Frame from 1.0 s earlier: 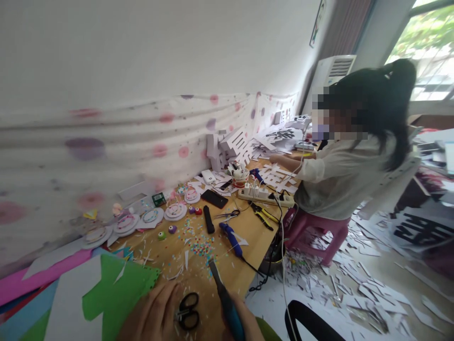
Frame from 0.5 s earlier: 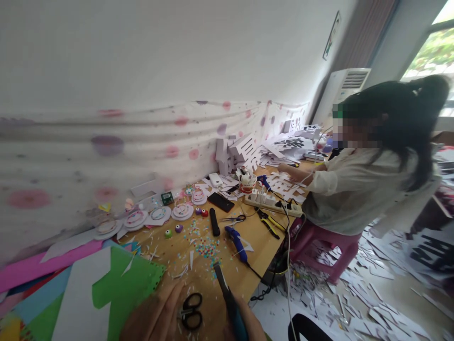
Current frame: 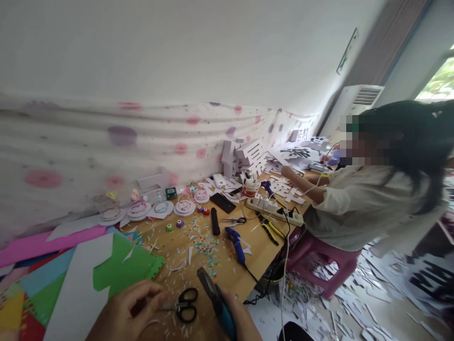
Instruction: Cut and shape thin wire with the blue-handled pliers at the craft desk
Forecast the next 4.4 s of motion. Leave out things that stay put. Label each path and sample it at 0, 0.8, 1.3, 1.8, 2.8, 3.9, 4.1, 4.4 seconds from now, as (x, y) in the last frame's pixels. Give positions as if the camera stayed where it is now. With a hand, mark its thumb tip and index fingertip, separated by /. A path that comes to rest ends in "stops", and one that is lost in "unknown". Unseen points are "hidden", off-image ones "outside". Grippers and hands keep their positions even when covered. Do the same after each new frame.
blue-handled pliers: (216, 298) (202, 290) (197, 290) (189, 297) hidden (181, 287) stops
short piece of thin wire: hidden (144, 290) (151, 278) (163, 267) (142, 265) (159, 265) stops
left hand: (166, 287)/(164, 294) (139, 294)/(142, 295) (147, 286)/(144, 281) (161, 270)/(166, 270) (134, 270)/(141, 281) (141, 279)/(152, 277) (144, 281)/(155, 280) (141, 287)/(153, 290)
right hand: (215, 323)/(210, 287) (197, 321)/(200, 290) (191, 317)/(192, 294) (185, 322)/(188, 291) unknown

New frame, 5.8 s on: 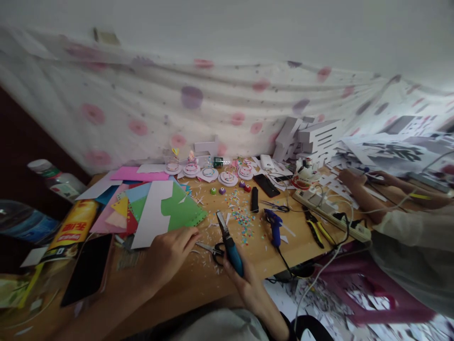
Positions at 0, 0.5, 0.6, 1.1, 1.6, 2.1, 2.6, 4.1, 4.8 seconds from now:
blue-handled pliers: (229, 243) (227, 244) (227, 242) (227, 242) (223, 245) (217, 253) (214, 252) (221, 256) (220, 259)
short piece of thin wire: (201, 230) (197, 225) (197, 224) (195, 226) (195, 227) (193, 233) (192, 233) (183, 231) (181, 233)
left hand: (197, 237)/(196, 235) (186, 235)/(195, 229) (185, 233)/(195, 227) (186, 234)/(195, 229) (179, 236)/(192, 230) (178, 243)/(189, 243) (175, 244)/(188, 240) (170, 238)/(181, 235) (161, 240)/(178, 238)
right hand: (224, 259)/(220, 246) (221, 262)/(219, 249) (222, 261)/(221, 246) (222, 257)/(221, 243) (220, 266)/(215, 248) (220, 282)/(213, 259) (226, 293)/(212, 258) (233, 293)/(224, 272) (234, 300)/(225, 275)

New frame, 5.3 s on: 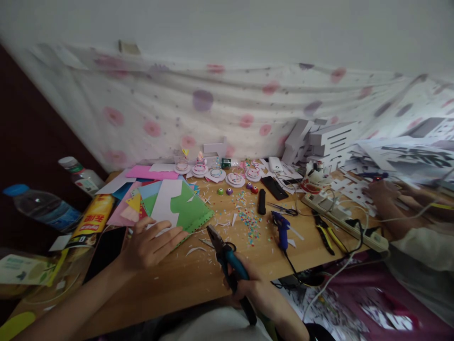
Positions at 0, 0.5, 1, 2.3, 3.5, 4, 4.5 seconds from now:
short piece of thin wire: (187, 231) (188, 233) (186, 231) (188, 236) (192, 234) (194, 238) (189, 237)
left hand: (174, 233)/(186, 234) (185, 229)/(185, 237) (176, 235)/(185, 231) (183, 236)/(185, 242) (186, 235)/(191, 237) (193, 239)/(191, 251) (187, 237)/(186, 248)
right hand: (240, 299)/(229, 274) (236, 290)/(225, 270) (236, 291)/(226, 270) (234, 281)/(220, 248) (231, 279)/(220, 247) unknown

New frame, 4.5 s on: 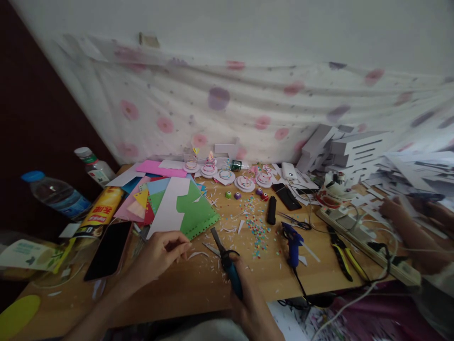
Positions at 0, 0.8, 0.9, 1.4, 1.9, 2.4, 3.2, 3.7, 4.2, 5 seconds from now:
blue-handled pliers: hidden (225, 259) (225, 259) (226, 264) (233, 268) stops
short piece of thin wire: (193, 243) (195, 239) (200, 237) (207, 237) (216, 240) (218, 237) (216, 235) (217, 235) (218, 234) (215, 237)
left hand: (191, 244)/(188, 254) (190, 241)/(193, 244) (195, 242)/(198, 241) (204, 238)/(205, 249) (219, 244)/(210, 251) (210, 240)/(213, 248) (208, 239)/(215, 244) (208, 240)/(215, 242) (209, 241)/(216, 240) (207, 243)/(213, 244)

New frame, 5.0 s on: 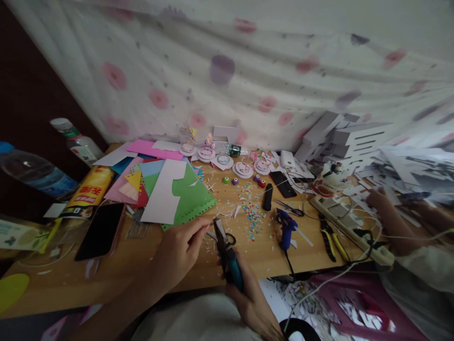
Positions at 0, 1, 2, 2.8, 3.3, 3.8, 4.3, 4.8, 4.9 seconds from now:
blue-handled pliers: (227, 251) (230, 252) (230, 253) (229, 241) (234, 248) (226, 246) stops
short piece of thin wire: (214, 221) (214, 223) (215, 225) (214, 212) (214, 232) (214, 215) stops
left hand: (206, 227)/(212, 228) (216, 226)/(214, 233) (212, 230)/(215, 238) (207, 220)/(207, 224) (215, 238)/(204, 246) (205, 225)/(210, 228) (209, 223)/(207, 235) (209, 225)/(210, 237) (209, 226)/(211, 237)
right hand: (229, 288)/(224, 249) (235, 282)/(226, 253) (232, 284)/(226, 253) (229, 273)/(224, 245) (244, 271)/(232, 257) (230, 291)/(223, 248) (230, 278)/(223, 248) (235, 289)/(225, 247) (233, 294)/(223, 251)

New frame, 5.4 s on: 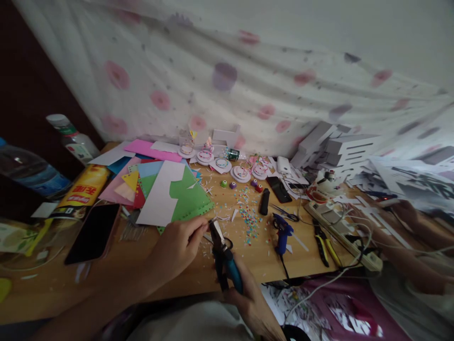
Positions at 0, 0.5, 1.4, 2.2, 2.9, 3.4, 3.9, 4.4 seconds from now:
blue-handled pliers: (222, 253) (224, 253) (232, 243) (230, 247) (235, 238) (248, 246) (235, 247) (235, 246)
short piece of thin wire: (211, 221) (211, 221) (209, 221) (209, 214) (225, 209) (234, 238) (232, 219) (230, 217)
left hand: (206, 225)/(207, 235) (209, 224)/(206, 237) (205, 225)/(205, 232) (202, 216)/(207, 215) (218, 210)/(219, 216) (237, 243)/(215, 240) (236, 220)/(220, 224) (231, 217)/(220, 224)
right hand: (227, 298)/(217, 253) (230, 288)/(218, 258) (235, 274)/(226, 244) (233, 282)/(227, 251) (235, 267)/(233, 236) (254, 262)/(243, 250) (237, 294)/(229, 248) (236, 284)/(233, 246)

